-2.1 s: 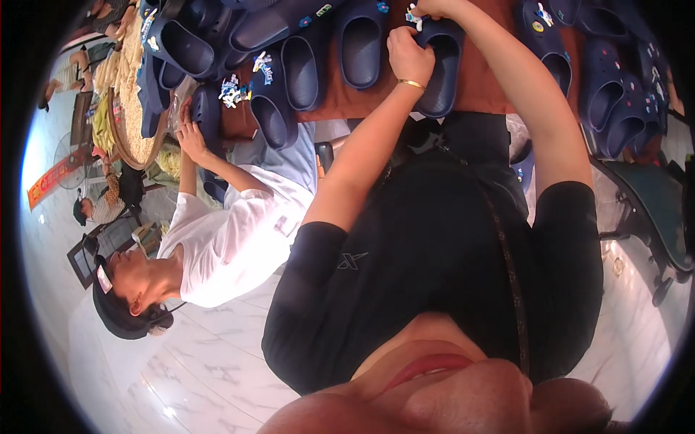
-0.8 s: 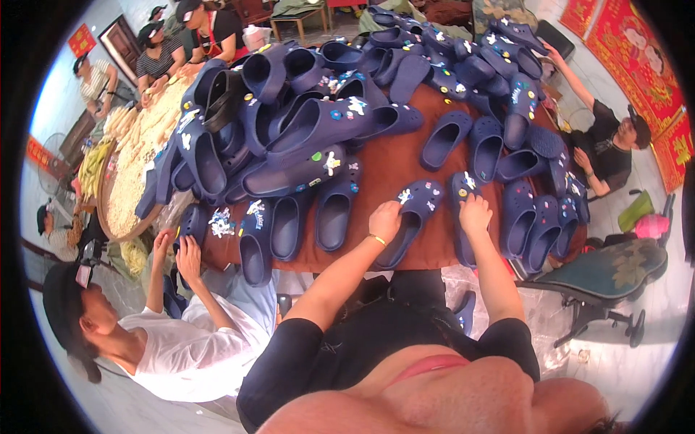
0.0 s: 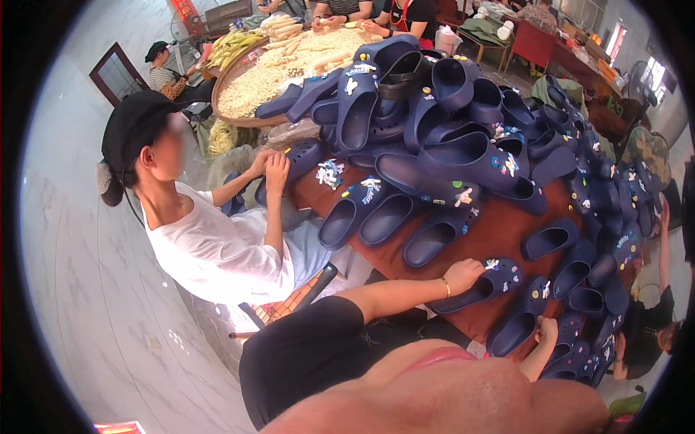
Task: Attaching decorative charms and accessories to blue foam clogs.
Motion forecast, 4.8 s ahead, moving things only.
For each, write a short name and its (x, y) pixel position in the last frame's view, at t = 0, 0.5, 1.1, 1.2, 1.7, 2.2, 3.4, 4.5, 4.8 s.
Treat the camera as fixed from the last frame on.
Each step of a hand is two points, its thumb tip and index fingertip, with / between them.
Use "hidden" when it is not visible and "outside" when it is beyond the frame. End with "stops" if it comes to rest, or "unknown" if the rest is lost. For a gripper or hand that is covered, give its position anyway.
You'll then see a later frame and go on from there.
right hand: (541, 319)/(539, 323) (538, 320)/(536, 326) (542, 323)/(542, 326) (542, 321)/(540, 323) (543, 316)/(543, 323) (543, 304)/(543, 311) (505, 253)/(504, 251) (508, 257)/(510, 256) (505, 279)/(502, 269)

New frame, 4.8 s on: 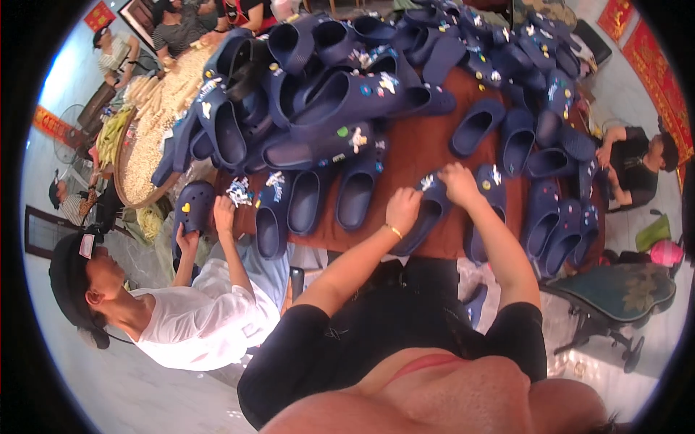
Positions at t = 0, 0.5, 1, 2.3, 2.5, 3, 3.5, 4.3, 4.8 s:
white cartoon character charm: (496, 175) (496, 175) (496, 175) (496, 175) (496, 173) (495, 169) (495, 170) (496, 170) (469, 186)
left hand: (418, 202)/(420, 196) (420, 198)/(421, 193) (418, 201)/(420, 194) (415, 200)/(417, 195) (402, 197)/(406, 191) (398, 199)/(404, 191) (402, 203)/(407, 193) (402, 203)/(408, 190) (413, 222)/(416, 211)
right hand: (451, 186)/(442, 178) (445, 179)/(441, 172) (442, 175)/(443, 168) (447, 177)/(452, 164) (485, 171)/(486, 167) (495, 175)/(501, 175) (490, 177)/(498, 175) (488, 170)/(496, 164) (469, 178)/(468, 182)

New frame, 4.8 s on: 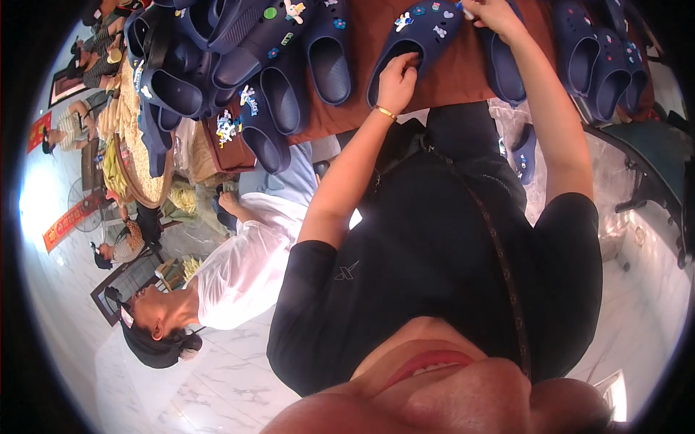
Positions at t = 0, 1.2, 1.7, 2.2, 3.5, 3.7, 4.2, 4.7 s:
white cartoon character charm: (467, 8) (442, 16) stops
round yellow charm: (495, 5) (495, 5) hidden hidden (442, 39) stops
left hand: (417, 69)/(417, 56) (448, 64)/(436, 58) (447, 65)/(435, 66) (437, 57)/(422, 61) (450, 40)/(441, 56) (447, 38)/(439, 59) (449, 39)/(435, 55) (449, 39)/(434, 56)
right hand: (469, 2)/(469, 7) (448, 19)/(476, 42) (503, 10)/(509, 8) (482, 2)/(484, 1) (448, 45)/(452, 51) (449, 51)/(450, 52) (450, 54)/(450, 55) (449, 60)/(449, 61)

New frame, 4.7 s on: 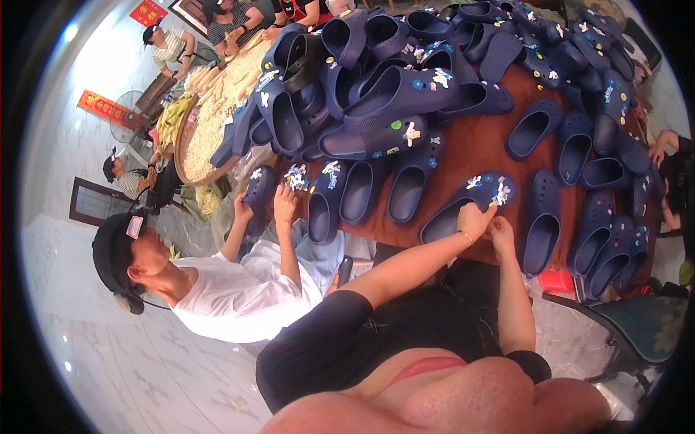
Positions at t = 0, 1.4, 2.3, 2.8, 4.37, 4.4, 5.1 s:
navy clog with white cartoon charms: (467, 207) (467, 206) (428, 68) (380, 55) stops
navy foam clog: (541, 222) (541, 222) (541, 222) (541, 222) (529, 144) (532, 131) (535, 127)
white cartoon character charm: (502, 192) (502, 192) (483, 49) (410, 42) (411, 36) stops
round yellow charm: (493, 205) (492, 207) (465, 76) (392, 57) (392, 41) stops
left hand: (496, 207)/(479, 216) (496, 207)/(480, 214) (428, 120)/(417, 106) (368, 89)/(361, 77) (451, 219)/(450, 205) (450, 219)/(449, 205) (447, 214)/(447, 202)
right hand: (488, 223)/(488, 224) (493, 212)/(490, 219) (506, 211)/(498, 219) (502, 212)/(496, 218) (547, 168)/(549, 168) (545, 152)/(548, 151) (601, 236)/(607, 240)

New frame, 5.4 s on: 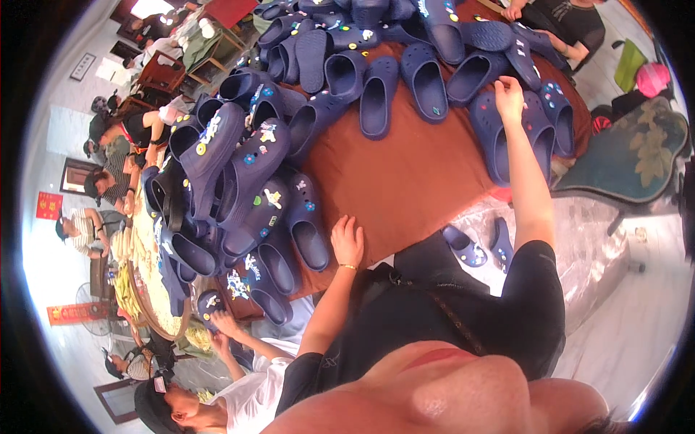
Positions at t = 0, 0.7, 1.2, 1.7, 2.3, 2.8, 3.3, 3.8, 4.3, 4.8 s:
navy clog with blue lettering charm: (441, 26) (437, 16) (424, 88) (417, 166) (419, 156) (415, 156) (421, 161) (422, 168) stops
left hand: (358, 231)/(351, 221) (367, 235)/(357, 224) (364, 224)/(355, 215) (365, 219)/(357, 211) (368, 220)/(360, 211) (364, 224)/(357, 215) (361, 240)/(351, 230) (353, 240)/(344, 231) (353, 243)/(345, 234) (358, 243)/(349, 233)
right hand: (494, 82)/(498, 80) (448, 11)/(446, 9) (450, 64)/(439, 59) (422, 182)/(431, 144) (424, 175)/(435, 138) (418, 173)/(429, 137) (416, 178)/(426, 142) (473, 146)/(493, 131) (501, 151)/(525, 141) (542, 157)/(543, 158)

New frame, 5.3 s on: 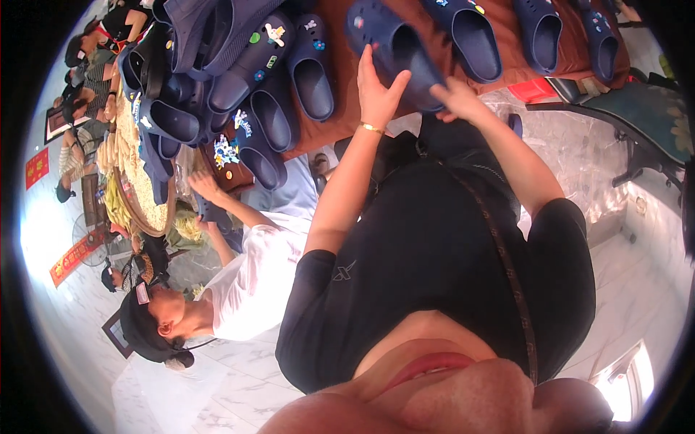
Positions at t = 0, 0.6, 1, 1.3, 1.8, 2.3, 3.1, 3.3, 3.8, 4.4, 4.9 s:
navy clog with small round charm: (395, 54) (384, 71) (387, 72) (386, 73) (383, 75) (379, 73) (374, 74) (380, 69) (379, 72) stops
small blue flower charm: hidden hidden hidden hidden hidden hidden hidden (408, 5) (388, 38) stops
left hand: (397, 80)/(366, 53) (379, 80)/(368, 56) (378, 81)/(370, 58) unknown
right hand: (438, 93)/(446, 94) (466, 5)/(478, 15) (473, 12)/(483, 13) (474, 9)/(483, 3) (483, 4)/(492, 5) outside outside (408, 7)/(411, 3) (386, 42)/(396, 42) (418, 44)/(425, 51) (410, 44)/(410, 50)

